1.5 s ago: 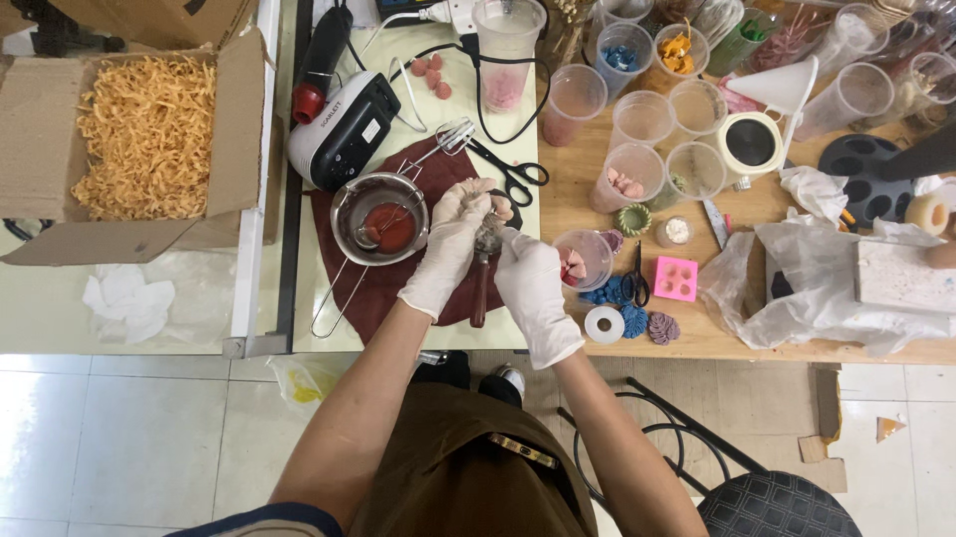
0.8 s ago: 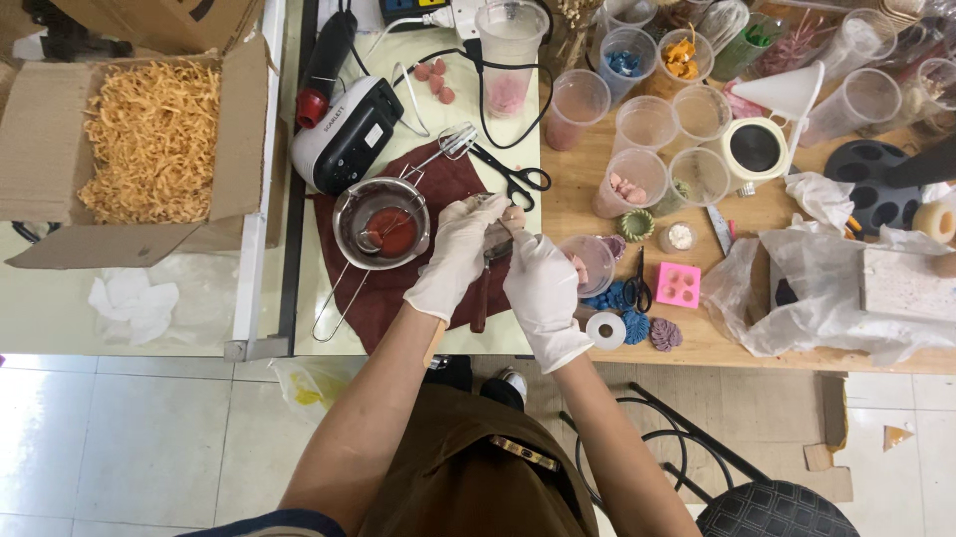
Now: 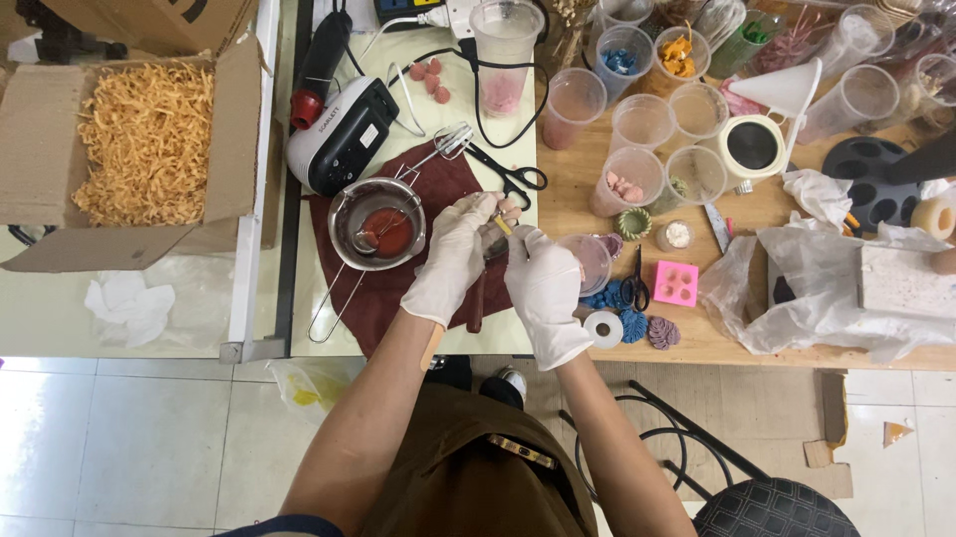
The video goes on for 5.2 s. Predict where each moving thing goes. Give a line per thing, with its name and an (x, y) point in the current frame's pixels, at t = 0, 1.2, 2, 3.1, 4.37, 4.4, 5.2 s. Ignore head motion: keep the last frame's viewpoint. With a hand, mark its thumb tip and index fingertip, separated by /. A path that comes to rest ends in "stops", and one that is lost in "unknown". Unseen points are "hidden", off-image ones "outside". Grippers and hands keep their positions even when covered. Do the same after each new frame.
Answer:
right hand: (515, 234)/(520, 234) (523, 243)/(521, 240) (498, 244)/(485, 249) (504, 241)/(499, 250) (515, 240)/(520, 240) (515, 239)/(521, 238) (523, 245)/(524, 249)

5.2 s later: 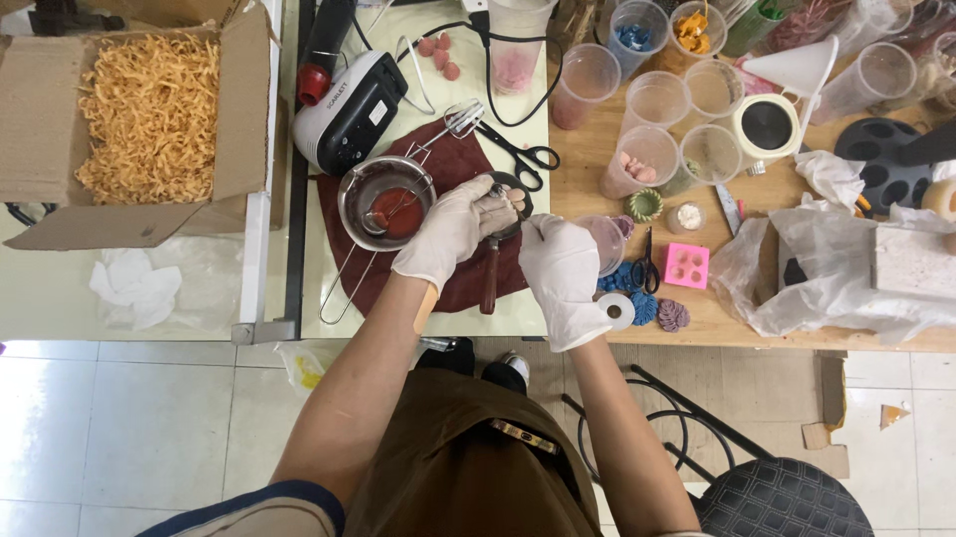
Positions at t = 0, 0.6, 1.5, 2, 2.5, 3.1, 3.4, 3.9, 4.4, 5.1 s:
small metal piping tip: (499, 197) (494, 201) (494, 190) (498, 183) (499, 191) (511, 188) (506, 192) (490, 179) stops
left hand: (484, 177)/(501, 189) (488, 179)/(505, 188) (489, 171)/(487, 177) (482, 163)/(505, 178) (495, 169)/(508, 167) (501, 168)/(509, 170) (497, 172)/(510, 173) (474, 165)/(492, 166) (489, 172)/(500, 184) (495, 163)/(506, 177)
right hand: (528, 224)/(529, 228) (512, 224)/(503, 233) (501, 221)/(495, 231) (514, 217)/(502, 228) (509, 214)/(496, 223) (514, 205)/(514, 209) (512, 211)/(497, 218) (516, 224)/(503, 235) (530, 211)/(524, 223) (534, 208)/(525, 222)

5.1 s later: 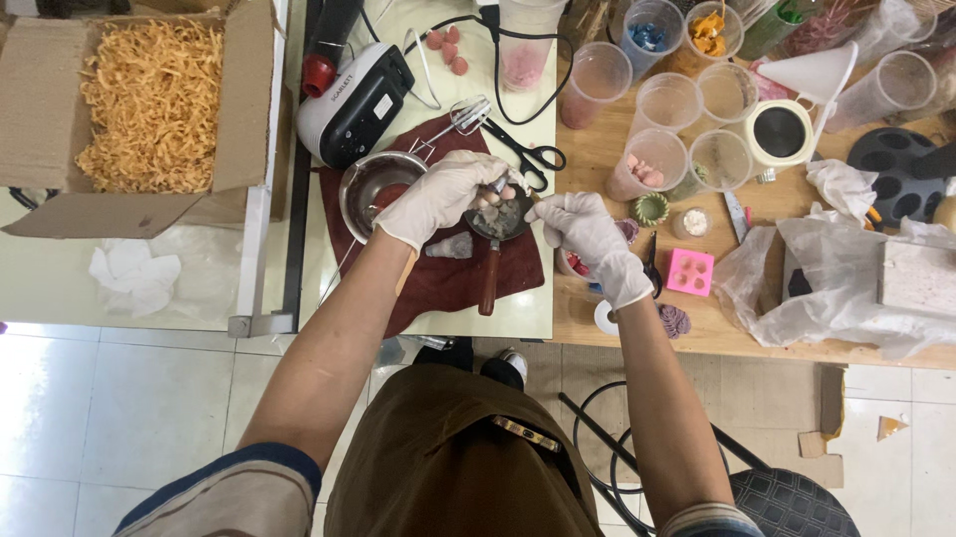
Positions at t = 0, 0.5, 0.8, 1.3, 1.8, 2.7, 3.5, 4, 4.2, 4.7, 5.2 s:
thin gold-bladed scraping tool: (527, 203) (527, 204) (529, 202) (518, 219) (521, 226) (527, 238) (517, 217) (521, 223) (525, 227) (519, 216) (525, 212)
small metal piping tip: (497, 183) (501, 186) (502, 183) (497, 193) (498, 196) (501, 203) (499, 200) (505, 201) (511, 203) (506, 197) (498, 208)
left hand: (501, 162)/(512, 176) (502, 169)/(514, 180) (499, 164)/(514, 175) (497, 168)/(504, 174) (507, 210)/(502, 224) (507, 196)/(505, 205) (502, 203)/(499, 199) (514, 209)/(510, 209) (515, 199)/(513, 204) (510, 203)/(513, 183) (507, 214)/(511, 183)
right hand: (539, 209)/(530, 222) (533, 211)/(526, 225) (535, 209)/(528, 223) (526, 228)/(518, 240) (500, 222)/(490, 234) (523, 258)/(515, 261) (526, 234)/(515, 232) (523, 235)/(524, 227) (525, 243)/(529, 233) (528, 240)/(523, 232) (532, 228)/(531, 215)

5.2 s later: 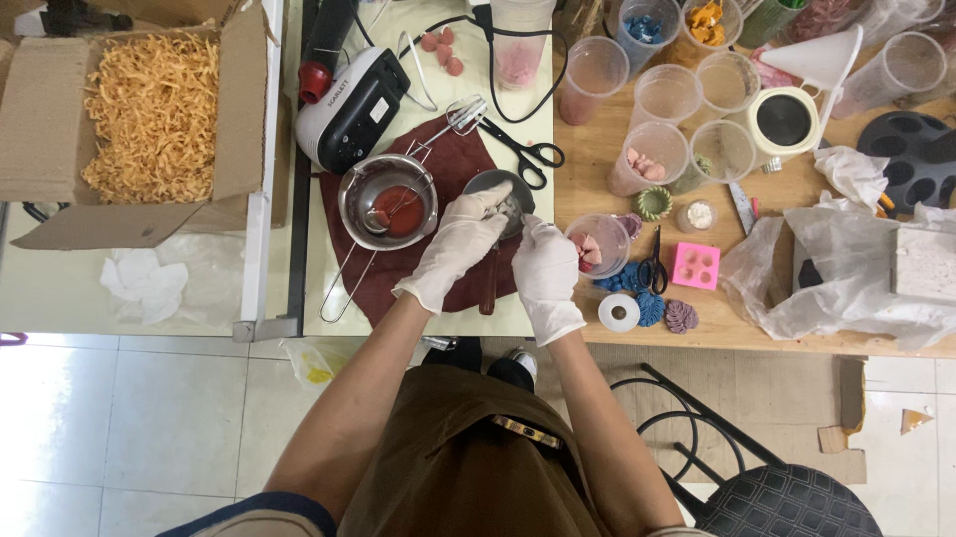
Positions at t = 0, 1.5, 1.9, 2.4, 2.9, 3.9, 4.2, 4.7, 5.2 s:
thin gold-bladed scraping tool: (521, 213) (501, 215) (526, 225) (532, 229) (532, 223) (523, 225) (515, 226) (512, 224) (520, 218)
small metal piping tip: (494, 210) (482, 203) (476, 197) (481, 193) (484, 225) (485, 207) (477, 212) (475, 208) (491, 213)
left hand: (503, 216)/(507, 184) (499, 203)/(503, 191) (503, 201)/(484, 188) (476, 197)/(493, 176) (488, 214)/(499, 224) (487, 215)/(502, 190) stops
right hand: (530, 229)/(528, 216) (514, 235)/(501, 235) (541, 238)/(531, 239) (548, 243)/(541, 247) (541, 235)/(537, 233) (544, 241)/(538, 229) (533, 244)/(530, 224) (530, 240)/(529, 228) (536, 235)/(535, 222)

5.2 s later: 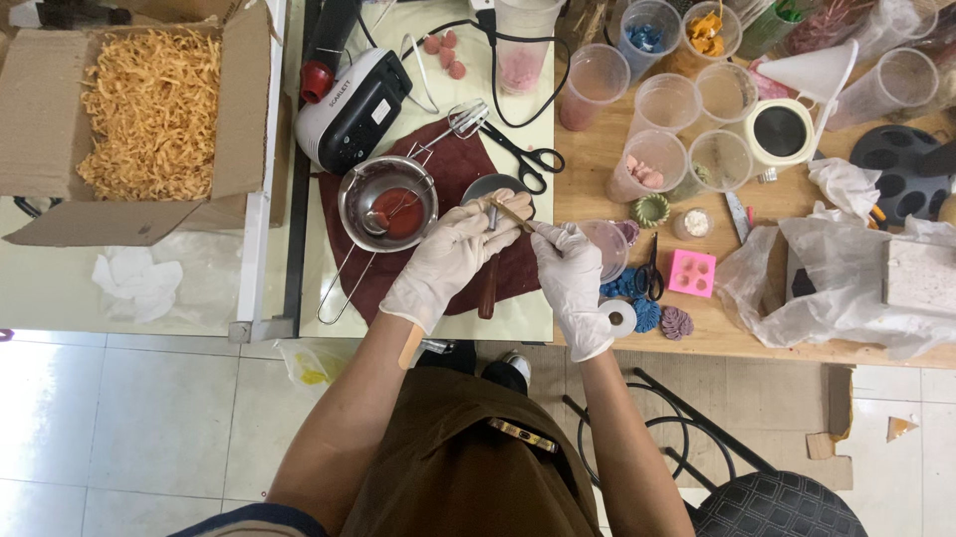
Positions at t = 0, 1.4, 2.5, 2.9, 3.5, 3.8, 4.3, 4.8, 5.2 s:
thin gold-bladed scraping tool: (520, 222) (524, 217) (545, 210) (547, 223) (515, 236) (529, 224) (522, 234) (539, 251) (546, 236)
left hand: (484, 217)/(504, 199) (502, 231)/(494, 192) (475, 195)/(493, 196) (479, 195)/(480, 191) (493, 195)/(495, 199) (496, 198)/(502, 205) (501, 219)/(491, 201) (488, 191)/(490, 213) (488, 198)/(493, 214)
right hand: (536, 239)/(535, 226) (543, 230)/(541, 218) (562, 225)/(559, 217) (557, 238)/(560, 227) (530, 259)/(534, 258) (544, 249)/(541, 236) (539, 259)/(534, 247) (560, 261)/(556, 256) (565, 248)/(560, 241)

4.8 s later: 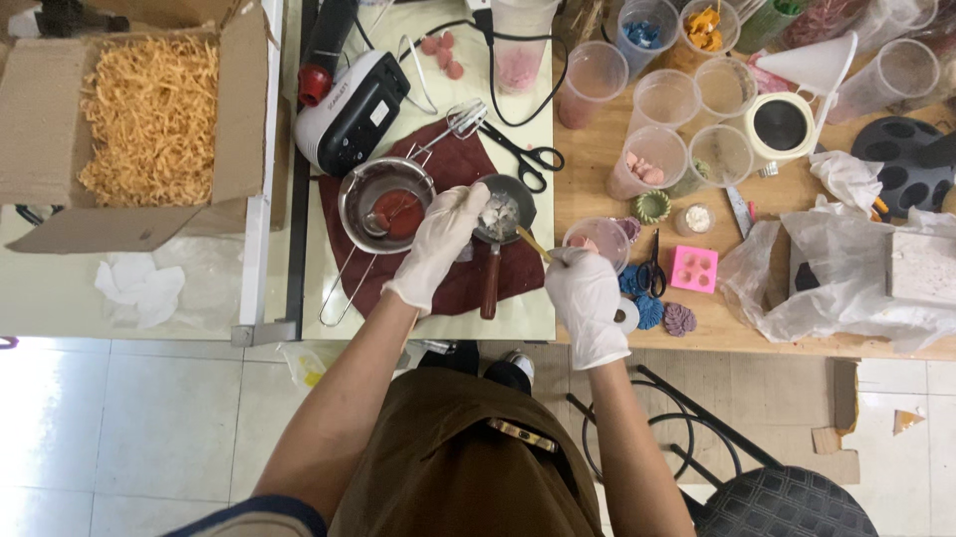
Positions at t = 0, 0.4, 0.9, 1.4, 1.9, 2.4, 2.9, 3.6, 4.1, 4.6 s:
thin gold-bladed scraping tool: (536, 248) (542, 232) (533, 233) (528, 226) (533, 226) (525, 227) (511, 220) (497, 224) (500, 204) (494, 203)
left hand: (483, 188)/(486, 211) (484, 196)/(489, 211) (489, 205)/(484, 201) (493, 192)/(496, 208) (480, 174)/(493, 202) (469, 185)/(479, 188) (482, 190)/(489, 191) (482, 181)/(492, 174) (459, 173)/(475, 175) (476, 179)/(491, 191)
right hand: (558, 258)/(553, 252) (561, 244)/(557, 238) (552, 248)/(548, 241) (542, 248)/(547, 233) (546, 248)/(546, 236) (549, 251)/(541, 233) (529, 232)/(536, 243) (519, 235)/(501, 232) (525, 230)/(518, 211) (511, 225)/(513, 220)

